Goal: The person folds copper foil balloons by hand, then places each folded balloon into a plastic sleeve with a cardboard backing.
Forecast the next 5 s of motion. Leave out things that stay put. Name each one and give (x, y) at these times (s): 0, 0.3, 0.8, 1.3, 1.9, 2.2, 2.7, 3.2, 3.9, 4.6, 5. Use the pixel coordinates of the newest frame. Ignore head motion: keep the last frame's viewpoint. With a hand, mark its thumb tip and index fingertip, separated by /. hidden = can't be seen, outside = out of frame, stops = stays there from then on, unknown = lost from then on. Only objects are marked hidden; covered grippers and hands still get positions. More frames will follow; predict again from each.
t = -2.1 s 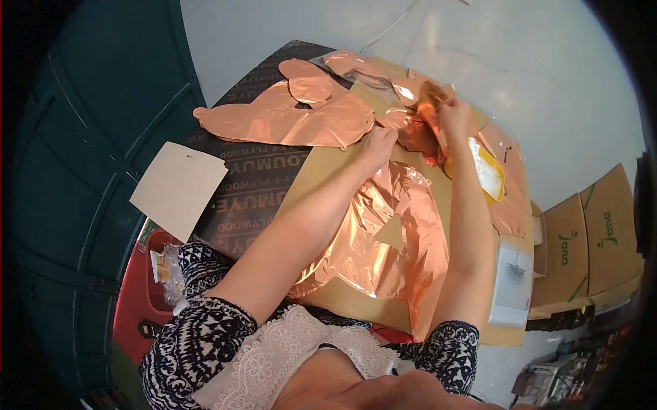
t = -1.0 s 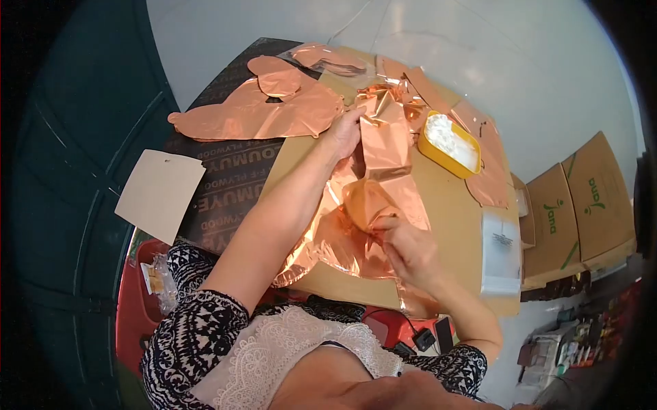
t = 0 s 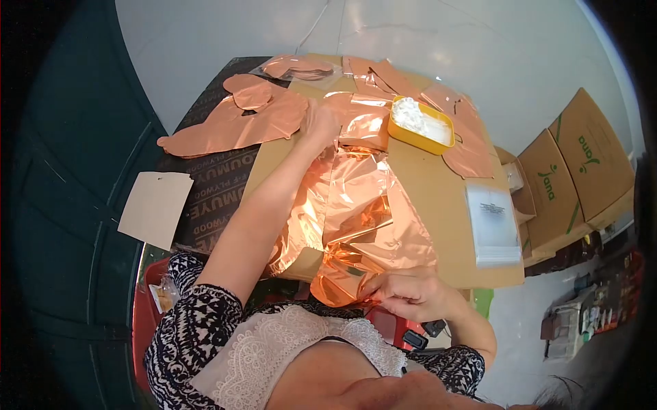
copper foil letter A balloon: (320, 210) (320, 210) (320, 210) (304, 203) stops
copper foil balloon with red valve: (356, 220) (354, 218) (351, 218) (353, 218) (360, 210) (361, 205) (360, 203) (352, 196) (333, 223) (341, 210) (344, 210)
folded copper foil balloon: (361, 121) (360, 121) (360, 121) (360, 121) (363, 124) (366, 124) (359, 107) (361, 92) (357, 97) stops
left hand: (338, 111)/(336, 117) (308, 74)/(333, 84) (311, 101)/(310, 113) (316, 157)/(315, 146) (348, 116)/(352, 102) (354, 122)/(353, 121) (350, 90)/(348, 93) (338, 110)/(343, 102) (298, 279)/(302, 275) (274, 256)/(286, 245) (300, 294)/(319, 256)
right hand: (382, 302)/(386, 301) (374, 302)/(377, 300) (367, 300)/(367, 298) (367, 297)/(367, 294) (378, 295)/(377, 294) (378, 290)/(375, 289) (376, 291)/(375, 290) (362, 285)/(364, 280) (325, 293)/(322, 284) (387, 219)/(391, 196) (387, 219)/(391, 197)

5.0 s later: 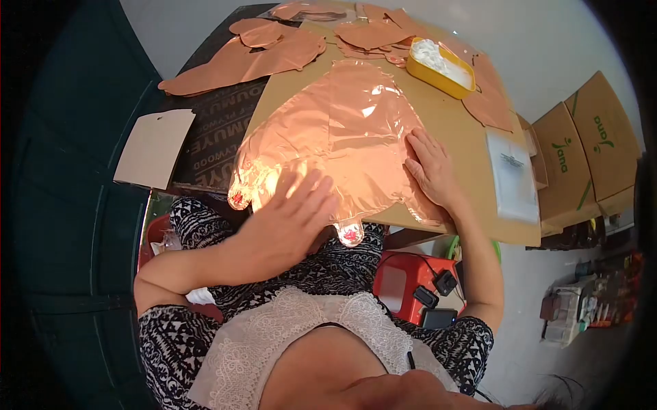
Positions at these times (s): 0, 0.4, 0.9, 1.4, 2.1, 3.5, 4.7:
left hand: (307, 249)/(331, 198) (322, 230)/(338, 195) (315, 234)/(335, 200) (312, 228)/(336, 197) (299, 225)/(329, 197) (301, 226)/(327, 198) (315, 202)/(330, 153)
right hand: (409, 162)/(412, 137) (410, 166)/(414, 139) (426, 186)/(429, 160) (426, 189)/(428, 163) (429, 188)/(430, 163) (429, 189)/(430, 165) (430, 188)/(439, 156)

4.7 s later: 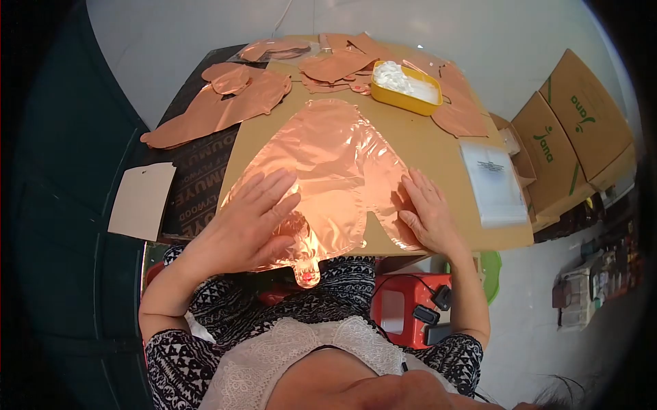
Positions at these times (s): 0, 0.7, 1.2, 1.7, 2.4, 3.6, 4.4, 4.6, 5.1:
curved copper foil letter balloon: (456, 100) (457, 98) (457, 96) (455, 92) (455, 93) (456, 94) (457, 82) (453, 77) (388, 110)
left hand: (288, 243)/(295, 196) (271, 205)/(275, 173) (237, 200)/(240, 179) (219, 199)/(221, 181) (221, 204)/(221, 188) (207, 214)/(209, 197) (220, 216)/(222, 197) (244, 210)/(245, 192) (352, 110)/(367, 142)
right hand: (404, 211)/(408, 179) (456, 134)/(455, 135) (448, 124)/(449, 126) (448, 122)/(456, 126) (456, 119)/(450, 114) (474, 75)/(471, 79) (485, 62)/(479, 61) (470, 59)/(467, 58) (403, 151)/(400, 132)

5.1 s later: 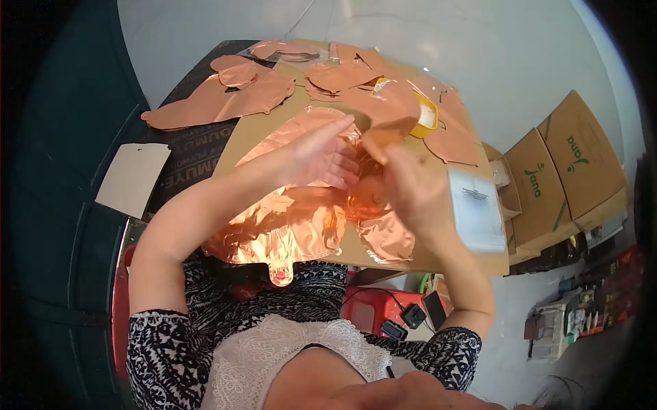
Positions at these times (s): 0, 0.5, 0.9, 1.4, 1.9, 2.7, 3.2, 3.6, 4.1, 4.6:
curved copper foil letter balloon: (382, 128) (340, 157) (294, 156) (289, 206) (304, 189) (287, 198) (285, 196) (297, 181) (278, 185) (296, 207)
left hand: (349, 122)/(358, 156) (348, 125)/(358, 116) (282, 124)/(306, 93) (250, 243)/(269, 218) (216, 258)/(238, 238) (230, 227)/(235, 234) (242, 199)/(248, 205) (254, 133)/(265, 140) (212, 124)/(268, 147) (262, 191)/(266, 171)
right hand: (391, 169)/(390, 150) (364, 218)/(359, 196) (425, 119)/(353, 141) (457, 83)/(446, 80) (417, 81)/(413, 79) (401, 132)/(397, 124) (392, 157)/(384, 147) (324, 219)/(327, 182) (349, 197)/(350, 189) (338, 240)/(338, 225)

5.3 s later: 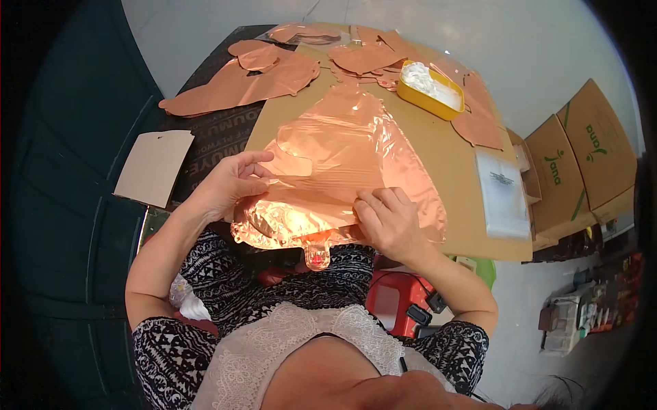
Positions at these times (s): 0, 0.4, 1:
left hand: (265, 188)/(271, 160) (309, 246)/(287, 178) (310, 237)/(316, 204)
right hand: (363, 221)/(362, 204) (358, 218)/(364, 209) (374, 226)/(381, 195)

